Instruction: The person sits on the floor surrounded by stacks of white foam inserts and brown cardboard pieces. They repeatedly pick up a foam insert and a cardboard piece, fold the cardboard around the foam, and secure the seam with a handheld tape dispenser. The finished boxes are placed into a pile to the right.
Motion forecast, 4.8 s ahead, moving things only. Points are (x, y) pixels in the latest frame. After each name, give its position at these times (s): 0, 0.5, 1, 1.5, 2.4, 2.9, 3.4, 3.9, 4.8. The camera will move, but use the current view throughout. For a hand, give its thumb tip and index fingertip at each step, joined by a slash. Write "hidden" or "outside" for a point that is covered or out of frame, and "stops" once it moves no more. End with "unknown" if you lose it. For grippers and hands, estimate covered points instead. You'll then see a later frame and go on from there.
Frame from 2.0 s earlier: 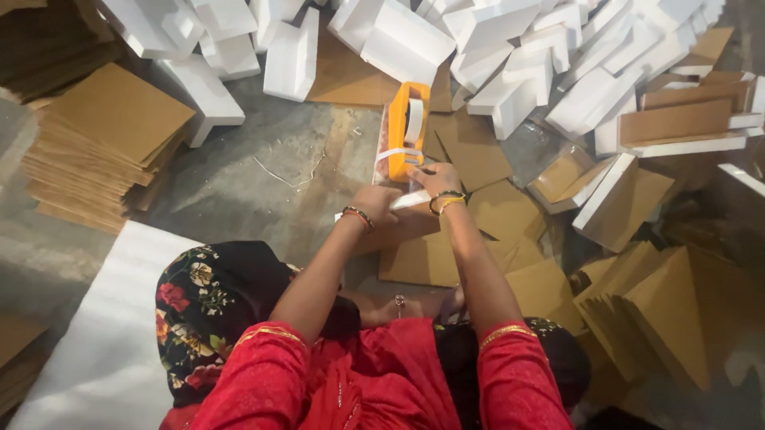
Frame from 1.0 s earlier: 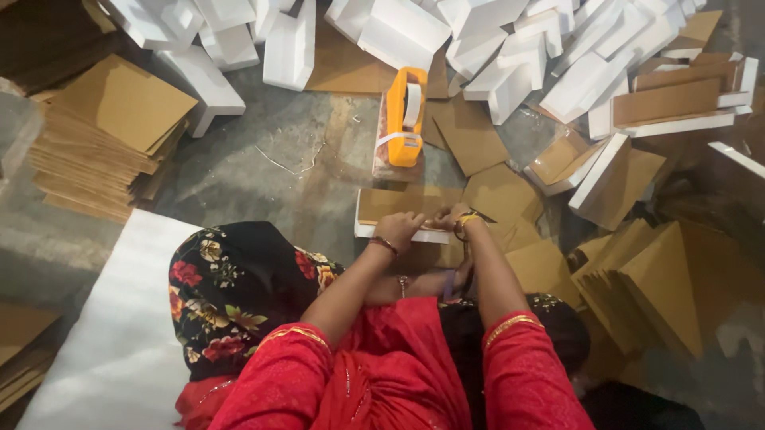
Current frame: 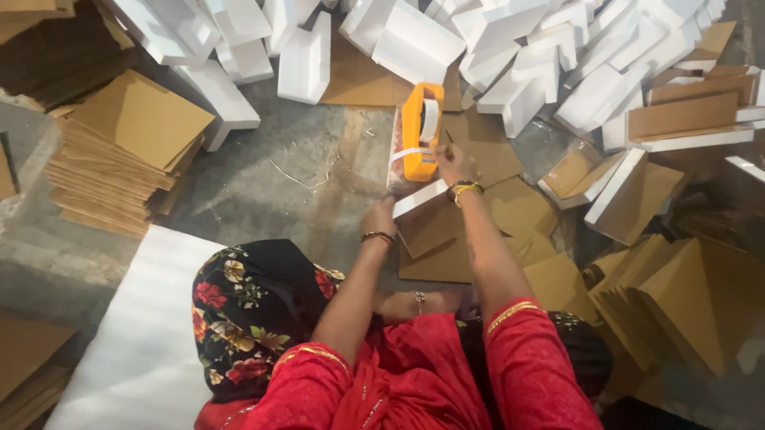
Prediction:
foam corner insert wrapped in cardboard: (427, 217) (453, 213) (449, 220) (449, 217) (446, 227) (454, 213) (402, 218) (397, 234) (402, 224)
left hand: (389, 217)/(390, 206) (412, 213)/(414, 192) (426, 216)/(417, 197) (419, 215)/(409, 200) (416, 207)/(437, 196) (433, 208)/(423, 195) (409, 206)/(414, 186) (418, 215)/(421, 205) (415, 212)/(421, 194)
right hand: (436, 147)/(445, 152) (435, 211)/(429, 219) (424, 220)/(422, 229) (414, 236)/(412, 239) (446, 201)/(467, 193) (453, 184)/(454, 172) (440, 194)/(442, 178) (421, 144)/(424, 151) (448, 226)/(454, 224)

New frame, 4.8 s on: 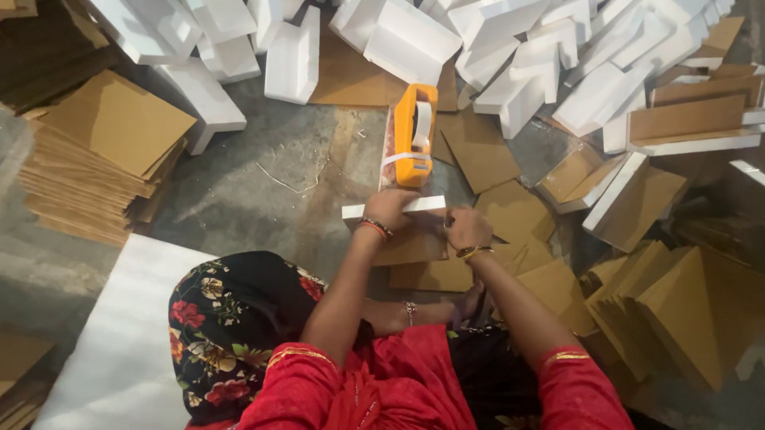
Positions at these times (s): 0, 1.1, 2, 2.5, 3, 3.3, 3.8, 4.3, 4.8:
foam corner insert wrapped in cardboard: (398, 227) (410, 224) outside stops
white L-shaped foam insert: (508, 102) (508, 102) (508, 102) (508, 102) (524, 101) (504, 151) (436, 245) (427, 262) (430, 254)
brown cardboard sheet: (428, 272) (428, 272) (428, 272) (428, 272) (428, 272) (428, 272) (400, 230) (399, 226) (405, 222)
left hand: (411, 215)/(418, 197) (421, 215)/(430, 207) (422, 237)/(415, 230) (414, 252)/(421, 236) (414, 270)/(418, 233) (417, 249)/(408, 229) (379, 223)/(370, 211) (376, 240)/(369, 205) (376, 228)/(371, 202)
right hand: (446, 228)/(452, 227) (443, 204)/(432, 205) (631, 177)/(647, 155) (479, 154)/(487, 135) (512, 135)/(526, 111) (549, 154)/(553, 143) (471, 228)/(476, 187) (435, 261)/(417, 227) (432, 248)/(426, 227)

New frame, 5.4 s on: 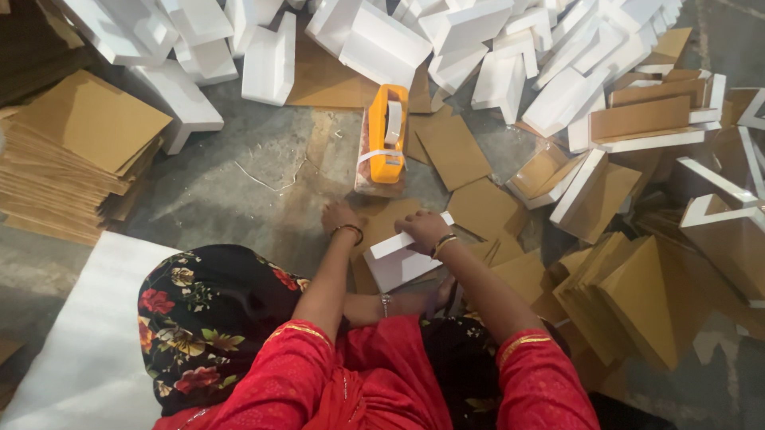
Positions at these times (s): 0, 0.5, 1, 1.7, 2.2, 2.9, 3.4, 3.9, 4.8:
white L-shaped foam insert: (408, 253) (418, 252) (396, 264) (392, 249) (393, 242) (407, 233) (363, 254) (401, 236) (409, 217)
brown cardboard sheet: (453, 150) (453, 150) (453, 150) (453, 150) (458, 140) (432, 143) (412, 225) (390, 255) (406, 240)
brown cardboard sheet: (385, 221) (387, 226) (387, 224) (394, 207) (396, 196) (403, 196) (397, 200) (390, 204) (405, 192)
left hand: (368, 218)/(345, 206) (371, 217)/(357, 211) (373, 201)/(361, 209) (368, 237)/(378, 224) (373, 233)/(379, 221) (383, 220)/(392, 211) (388, 213)/(392, 198) (396, 226)/(403, 205) (381, 223)/(396, 199)
right hand: (409, 249)/(402, 232) (427, 241)/(412, 233) (406, 253)/(386, 229) (423, 190)/(427, 183) (457, 176)/(466, 161) (473, 156)/(477, 134) (421, 242)/(413, 219) (408, 273)/(401, 261) (434, 230)/(443, 203)

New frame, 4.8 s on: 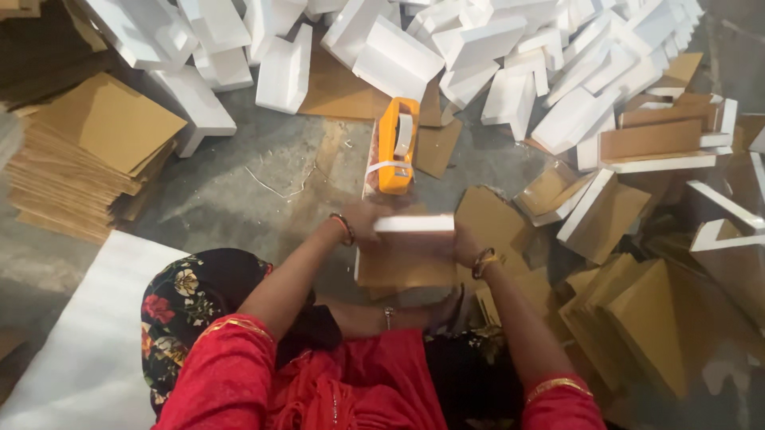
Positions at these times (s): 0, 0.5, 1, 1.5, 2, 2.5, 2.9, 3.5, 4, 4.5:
white L-shaped foam insert: (409, 233) (432, 199) (418, 199) (375, 229) (366, 234) (363, 225) (360, 214) (358, 221) (381, 242) (378, 238)
brown cardboard sheet: (404, 257) (420, 223) (407, 223) (363, 252) (365, 253) (365, 247) (357, 234) (356, 241) (367, 258) (371, 257)
left hand: (380, 239)/(395, 215) (395, 227)/(402, 188) (381, 218)/(384, 201) (374, 236)/(397, 199) (380, 233)/(390, 222) (382, 221)/(388, 211) (377, 210)/(385, 198) (377, 214)/(381, 204) (400, 237)/(407, 237) (396, 236)/(407, 232)
right hand: (433, 247)/(443, 220) (447, 227)/(451, 216) (437, 225)/(439, 212) (403, 239)/(406, 224) (396, 242)/(401, 221) (405, 156)/(412, 161) (403, 226)/(402, 234) (396, 227)/(411, 215) (411, 195)/(413, 193) (417, 214)/(414, 222)

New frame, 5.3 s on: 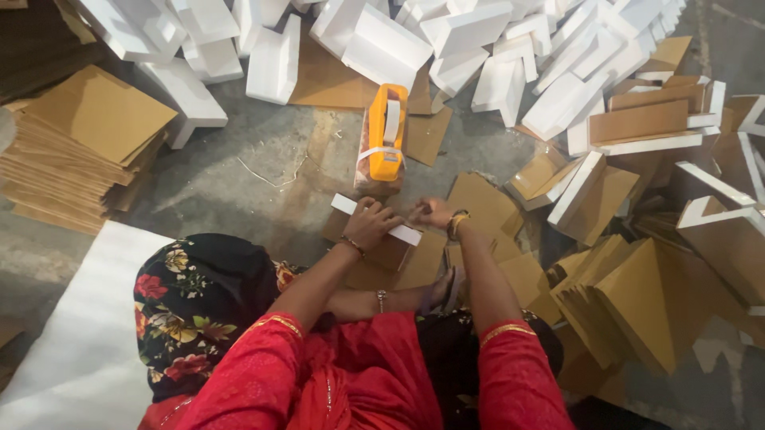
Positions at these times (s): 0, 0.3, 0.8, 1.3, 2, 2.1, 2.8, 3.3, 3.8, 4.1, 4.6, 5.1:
white L-shaped foam insert: (374, 227) (373, 225) (360, 215) (364, 212) (370, 218) (372, 217) (374, 206) (371, 203) (370, 210) (366, 216) (361, 224) (387, 217)
brown cardboard sheet: (371, 245) (369, 243) (358, 234) (373, 238) (365, 206) (367, 204) (371, 221) (371, 217) (373, 226) (362, 200) (363, 210) (386, 238)
left hand: (391, 224)/(401, 221) (390, 222)/(397, 220) (378, 209)/(387, 200) (382, 216)/(382, 190) (392, 219)/(397, 217) (394, 218)/(398, 216) (394, 205)/(394, 197) (385, 211)/(392, 198) (381, 219)/(387, 208) (375, 227)/(387, 219) (383, 255)/(378, 234) (354, 201)/(357, 198)
right hand: (410, 220)/(407, 208) (407, 221)/(416, 212) (391, 220)/(394, 203) (401, 224)/(396, 212) (426, 135)/(421, 141) (410, 137)/(414, 141) (412, 214)/(417, 224) (396, 214)/(418, 200) (406, 195)/(405, 194) (399, 220)/(403, 223) (399, 228)/(408, 211) (409, 184)/(415, 168)

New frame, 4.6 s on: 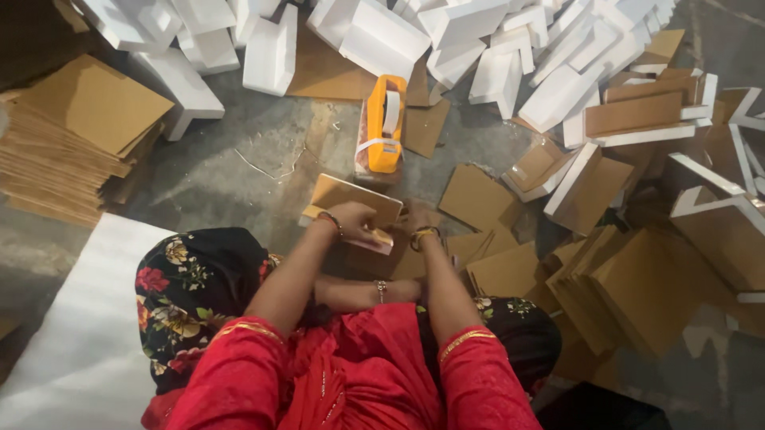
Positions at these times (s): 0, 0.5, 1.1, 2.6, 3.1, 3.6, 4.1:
white L-shaped foam insert: (353, 217) (379, 211) (415, 211) (429, 226) (419, 213) (395, 168) (351, 200)
brown cardboard sheet: (355, 203) (378, 232) (409, 229) (409, 246) (400, 241) (398, 198) (346, 216)
left hand: (375, 247)/(370, 227) (346, 194)/(349, 192) (374, 208)/(380, 189) (387, 207)/(390, 203) (382, 195)/(393, 180) (387, 180)/(375, 155) (392, 202)/(386, 189)
right hand: (390, 222)/(400, 204) (400, 177)/(407, 161) (387, 213)/(387, 223) (405, 205)/(416, 202) (392, 189)/(392, 171) (419, 163)/(430, 156) (396, 129)/(404, 140)

